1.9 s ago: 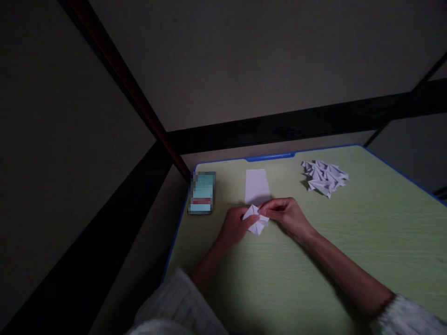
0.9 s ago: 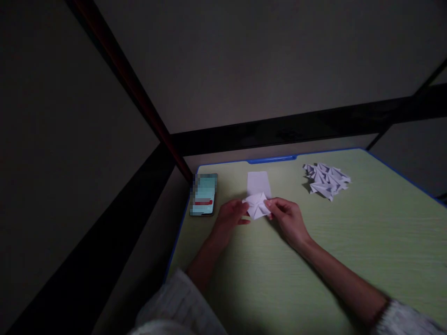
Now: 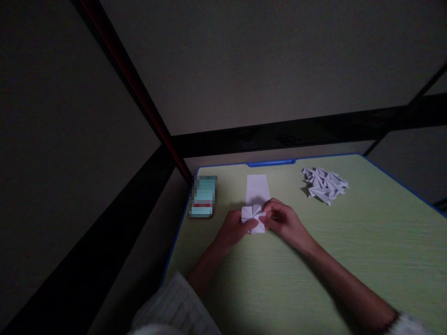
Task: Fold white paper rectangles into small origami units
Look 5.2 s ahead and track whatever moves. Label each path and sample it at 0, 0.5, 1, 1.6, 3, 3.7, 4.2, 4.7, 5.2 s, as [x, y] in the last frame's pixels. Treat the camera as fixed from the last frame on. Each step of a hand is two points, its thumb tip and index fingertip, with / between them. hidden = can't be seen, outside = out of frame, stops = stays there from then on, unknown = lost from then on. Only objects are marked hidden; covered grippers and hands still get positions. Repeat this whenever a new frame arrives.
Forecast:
folded white origami unit: [254, 219] [252, 224] [251, 224] [255, 223] [257, 228] [256, 227] [253, 220] [259, 219] [266, 230]
left hand: [259, 222]/[257, 223] [259, 227]/[260, 228] [260, 223]/[258, 228] [260, 219]/[260, 228] [258, 222]/[255, 232] [256, 221]/[253, 231] [255, 214]/[255, 219] [252, 223]/[256, 223] [277, 262]/[269, 221]
right hand: [259, 217]/[265, 219] [266, 227]/[260, 233] [263, 223]/[263, 225] [259, 217]/[269, 230] [259, 217]/[261, 219] [259, 216]/[263, 217] [257, 214]/[263, 208] [263, 218]/[266, 218] [267, 221]/[273, 224]

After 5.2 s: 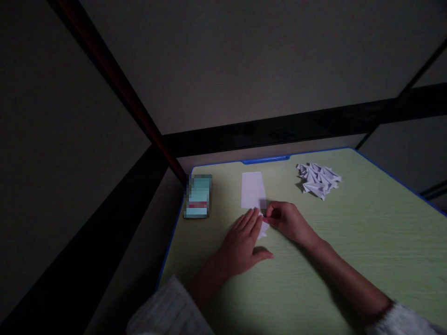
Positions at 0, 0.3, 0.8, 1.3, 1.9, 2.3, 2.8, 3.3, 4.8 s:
folded white origami unit: [262, 227] [262, 228] [257, 226] [254, 224] [255, 222] stops
left hand: [273, 259]/[265, 218] [274, 266]/[263, 218] [246, 229]/[257, 228] [245, 233]/[258, 240] [256, 230]/[258, 236] [256, 236]/[256, 238] [255, 236]/[257, 241] [253, 230]/[252, 237] [252, 231]/[249, 218]
right hand: [263, 219]/[268, 221] [263, 218]/[270, 218] [264, 220]/[267, 223] [258, 239]/[253, 238] [259, 226]/[256, 232] [256, 236]/[257, 240] [258, 232]/[256, 241] [260, 227]/[258, 232] [263, 233]/[254, 212]

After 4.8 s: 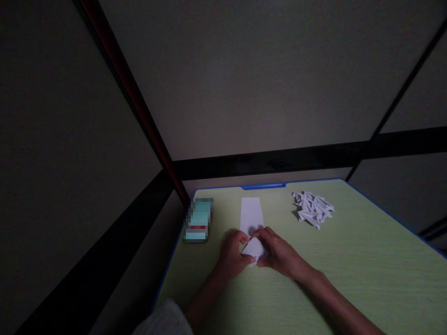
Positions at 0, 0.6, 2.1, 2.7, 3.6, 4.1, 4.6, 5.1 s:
folded white origami unit: [254, 249] [261, 263] [260, 257] [261, 258] [260, 258] [260, 253] [261, 257] [259, 257]
left hand: [250, 261]/[248, 246] [248, 259]/[254, 254] [252, 260]/[256, 266] [259, 264]/[263, 270] [237, 273]/[262, 266] [257, 293]/[264, 265] [267, 300]/[265, 258] [266, 295]/[262, 261]
right hand: [261, 264]/[252, 240] [266, 254]/[266, 253] [268, 301]/[250, 267] [262, 294]/[251, 266] [274, 294]/[255, 271] [262, 264]/[258, 259] [266, 250]/[264, 249] [263, 251]/[262, 257]

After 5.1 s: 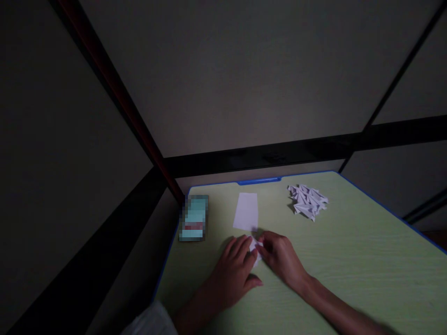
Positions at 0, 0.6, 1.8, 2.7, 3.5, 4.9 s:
folded white origami unit: [256, 250] [254, 250] [256, 250] [255, 252] [254, 245] [330, 216]
white paper rectangle: [247, 211] [247, 211] [247, 211] [247, 211] [247, 211] [263, 237]
left hand: [263, 287]/[259, 254] [256, 281]/[259, 254] [258, 281]/[260, 254] [256, 284]/[259, 246] [248, 258]/[245, 230] [263, 256]/[271, 259]
right hand: [260, 245]/[259, 250] [258, 253]/[252, 253] [262, 253]/[256, 247] [264, 252]/[261, 247] [258, 243]/[262, 243] [264, 228]/[259, 221]

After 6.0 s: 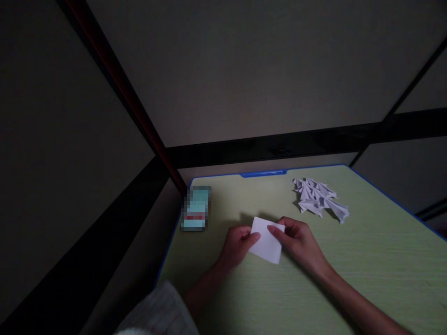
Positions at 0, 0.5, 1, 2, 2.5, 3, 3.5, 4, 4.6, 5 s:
white paper rectangle: [267, 240] [268, 240] [268, 239] [267, 235] [266, 235] [257, 225] [263, 250] [263, 242] [267, 242] [267, 244]
left hand: [262, 234]/[261, 242] [261, 231]/[257, 245] [262, 233]/[257, 245] [257, 232]/[248, 247] [257, 231]/[247, 247] [250, 224]/[246, 240] [254, 239]/[251, 249] [266, 239]/[266, 252] [269, 237]/[273, 246] [274, 245]/[276, 251]
right hand: [268, 227]/[277, 237] [270, 227]/[278, 237] [270, 226]/[278, 237] [274, 220]/[275, 236] [271, 218]/[280, 234] [263, 226]/[273, 228] [282, 249]/[274, 244] [263, 229]/[271, 236] stops

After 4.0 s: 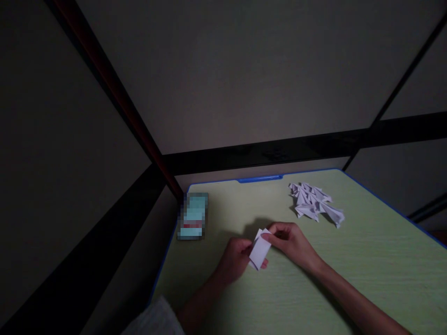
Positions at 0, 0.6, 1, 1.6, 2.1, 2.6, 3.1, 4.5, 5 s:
white paper rectangle: [261, 249] [264, 249] [265, 252] [265, 251] [265, 251] [262, 249] [262, 246] [268, 260] [257, 243]
left hand: [264, 246]/[264, 260] [266, 243]/[271, 253] [272, 252]/[274, 259] [271, 252]/[274, 258] [272, 254]/[275, 258] [269, 249]/[270, 253] [269, 248]/[270, 245] [260, 244]/[248, 260] [248, 234]/[249, 245]
right hand: [261, 236]/[268, 243] [264, 233]/[269, 245] [262, 233]/[268, 246] [261, 233]/[268, 244] [262, 234]/[268, 246] [258, 244]/[262, 224] [267, 226]/[265, 214] [260, 249]/[270, 267] [256, 243]/[261, 236]

